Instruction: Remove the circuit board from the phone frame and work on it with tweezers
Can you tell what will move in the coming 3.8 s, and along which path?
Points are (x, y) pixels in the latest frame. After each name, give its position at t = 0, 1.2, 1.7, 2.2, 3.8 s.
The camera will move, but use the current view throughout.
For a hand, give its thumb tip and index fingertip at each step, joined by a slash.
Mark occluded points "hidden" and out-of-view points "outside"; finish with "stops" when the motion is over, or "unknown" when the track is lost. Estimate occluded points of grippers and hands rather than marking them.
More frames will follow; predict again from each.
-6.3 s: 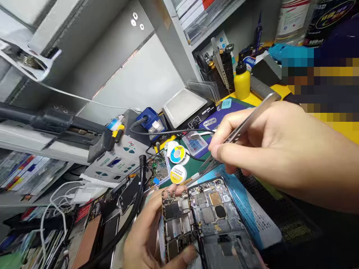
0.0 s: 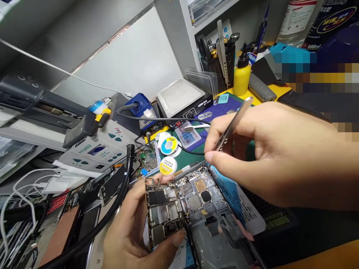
metal tweezers: (230, 131) (216, 162) hidden hidden (230, 142)
right hand: (215, 159)/(227, 166) (204, 185)/(216, 199) unknown

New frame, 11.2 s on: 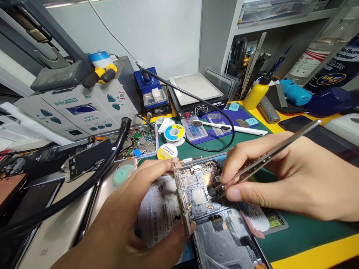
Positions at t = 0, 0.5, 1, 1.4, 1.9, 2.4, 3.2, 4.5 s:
metal tweezers: (265, 158) (269, 138) (263, 131) (258, 128) (252, 133) (265, 131) (257, 144) (286, 245)
phone circuit board: hidden (183, 198) (182, 194) (181, 193) (182, 192) (178, 186) (174, 188) (169, 198)
right hand: (225, 195)/(225, 190) (225, 172)/(247, 165) (220, 141)/(222, 146) (213, 144)/(224, 146) (221, 139)/(222, 145) (218, 153)/(220, 145) (217, 156)/(214, 150) (234, 218)/(247, 223)

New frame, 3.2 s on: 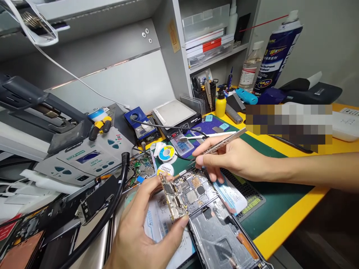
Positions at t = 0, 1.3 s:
metal tweezers: (218, 146) (250, 209)
phone circuit board: (173, 197) (171, 206)
right hand: (195, 163)/(194, 159) (219, 204)/(227, 204)

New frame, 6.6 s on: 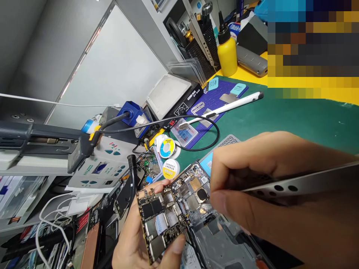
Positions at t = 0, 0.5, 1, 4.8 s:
metal tweezers: hidden hidden (283, 145) (254, 247)

